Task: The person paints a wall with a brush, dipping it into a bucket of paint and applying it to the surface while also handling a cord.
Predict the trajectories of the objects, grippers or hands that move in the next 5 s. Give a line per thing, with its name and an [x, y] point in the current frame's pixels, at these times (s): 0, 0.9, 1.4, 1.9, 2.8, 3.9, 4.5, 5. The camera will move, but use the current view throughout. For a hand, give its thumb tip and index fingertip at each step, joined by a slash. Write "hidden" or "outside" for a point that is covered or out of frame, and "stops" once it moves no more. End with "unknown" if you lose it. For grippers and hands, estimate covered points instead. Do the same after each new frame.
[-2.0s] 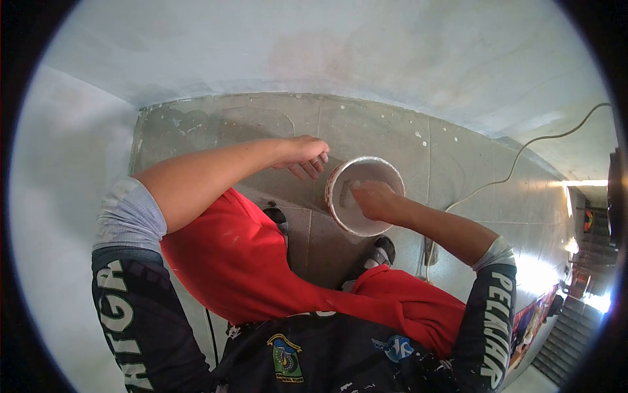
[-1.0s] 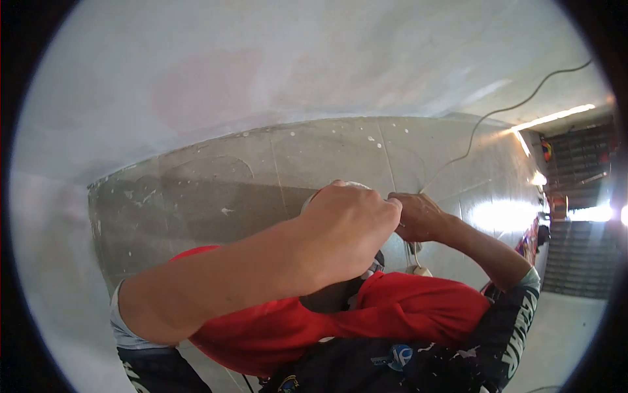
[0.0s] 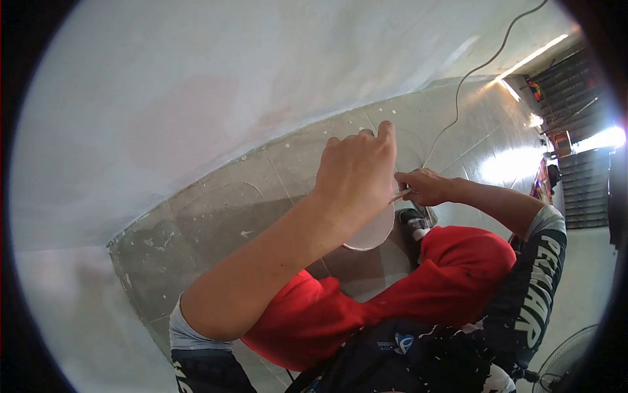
paintbrush: [398, 195] [382, 196] [393, 187] [425, 169] hidden hidden hidden hidden
white electrical cord: [461, 84] [461, 84] [461, 84] [461, 84] outside outside [245, 4] outside
left hand: [376, 157]/[377, 141] [399, 114]/[399, 107] [447, 79]/[448, 68] unknown
right hand: [407, 197]/[405, 186] [404, 194]/[399, 184] [411, 185]/[402, 185] [438, 174]/[438, 174] unknown

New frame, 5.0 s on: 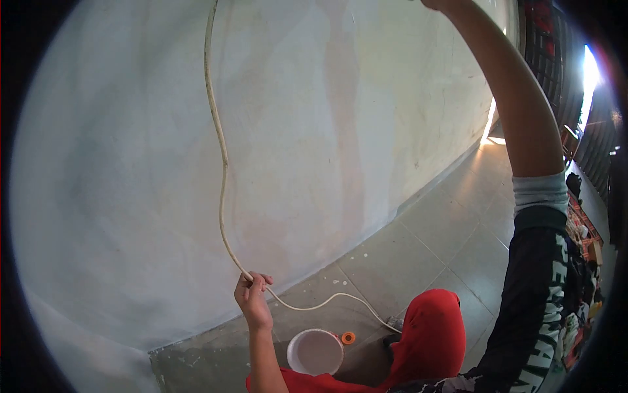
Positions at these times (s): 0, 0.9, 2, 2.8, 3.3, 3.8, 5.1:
paintbrush: hidden hidden [379, 17] [400, 90] [407, 131] hidden [408, 149]
white electrical cord: [225, 207] [220, 203] [216, 203] [212, 182] [235, 175] hidden [234, 179]

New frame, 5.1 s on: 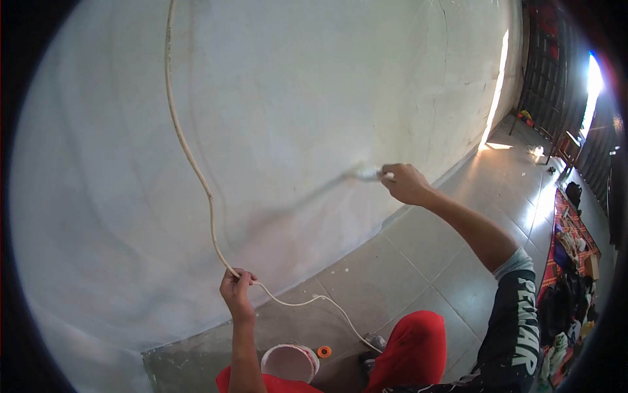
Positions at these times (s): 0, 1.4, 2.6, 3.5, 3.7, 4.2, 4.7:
paintbrush: [370, 174] outside [352, 196] [339, 215] [339, 219] [324, 239] [301, 274]
white electrical cord: [211, 201] [229, 190] [244, 275] [294, 276] [322, 265] stops
left hand: [245, 271]/[245, 274] [241, 267]/[242, 269] [266, 285]/[266, 287] [286, 280]/[280, 265] [284, 290]/[285, 276] [277, 317]/[274, 311] [261, 336]/[257, 336]
right hand: [386, 171]/[382, 167] outside [344, 214]/[349, 218] [335, 237]/[339, 241] [335, 243]/[338, 245] [326, 262]/[328, 264] [312, 287]/[316, 288]

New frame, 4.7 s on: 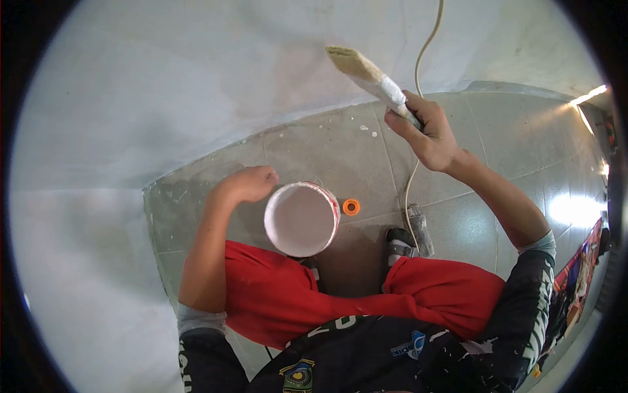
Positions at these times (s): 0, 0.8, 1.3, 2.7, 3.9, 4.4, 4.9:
paintbrush: [375, 83] [359, 103] [355, 105] [379, 101] [343, 107] [417, 81] [505, 13]
white paint bucket: [302, 218] [302, 218] [299, 217] [299, 219] [304, 217] [389, 222] [511, 136]
left hand: [274, 175]/[269, 172] [273, 177]/[271, 190] [269, 188]/[266, 185] [291, 210]/[289, 205] [317, 244]/[304, 229] [432, 254]/[401, 247] [543, 125]/[524, 133]
right hand: [388, 114]/[392, 118] [375, 130]/[382, 133] [371, 132]/[380, 135] [392, 131]/[404, 134] [363, 139]/[386, 141] [454, 114]/[458, 113] [529, 42]/[525, 49]

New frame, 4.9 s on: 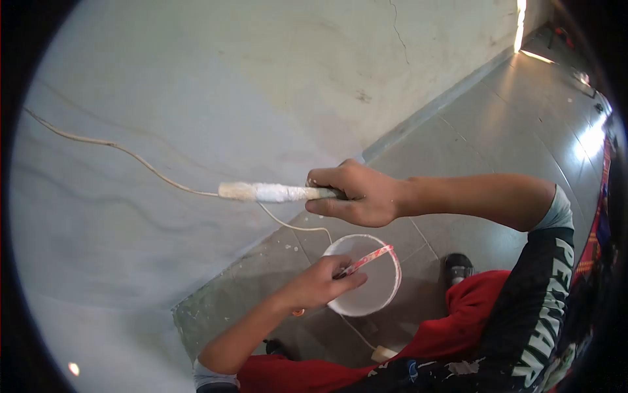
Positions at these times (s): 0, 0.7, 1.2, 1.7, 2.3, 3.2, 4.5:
paintbrush: [275, 193] [306, 200] [313, 225] [269, 223] [294, 323] [367, 341] [358, 317]
white paint bucket: [361, 274] [384, 275] [376, 294] [363, 299] [361, 316] stops
left hand: [370, 281]/[358, 284] [357, 271]/[355, 272] [336, 305]/[335, 307] [314, 300]/[310, 299] [322, 331]/[315, 326] [323, 319]/[318, 312] [330, 333]/[329, 330]
right hand: [316, 208]/[327, 204] [341, 226]/[348, 227] [346, 239]/[346, 246] [302, 247]/[297, 252] [325, 337]/[322, 328] [382, 342]/[390, 332] [369, 317]/[362, 312]

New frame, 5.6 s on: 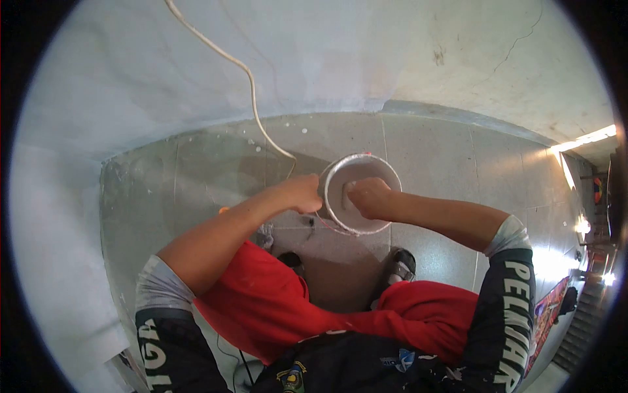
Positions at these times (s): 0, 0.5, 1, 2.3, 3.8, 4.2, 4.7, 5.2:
paintbrush: [348, 195] [361, 190] [385, 188] [390, 197] stops
left hand: [310, 200]/[309, 189] [312, 199]/[309, 188] [313, 199]/[309, 184] [315, 199]/[310, 184] [315, 198]/[309, 189] [317, 199]/[310, 190] [316, 200]/[310, 188] [330, 204]/[318, 187]
right hand: [363, 201]/[360, 198] [385, 187]/[391, 189] [413, 188]/[416, 201] [418, 193]/[424, 205] [416, 189]/[423, 200] stops

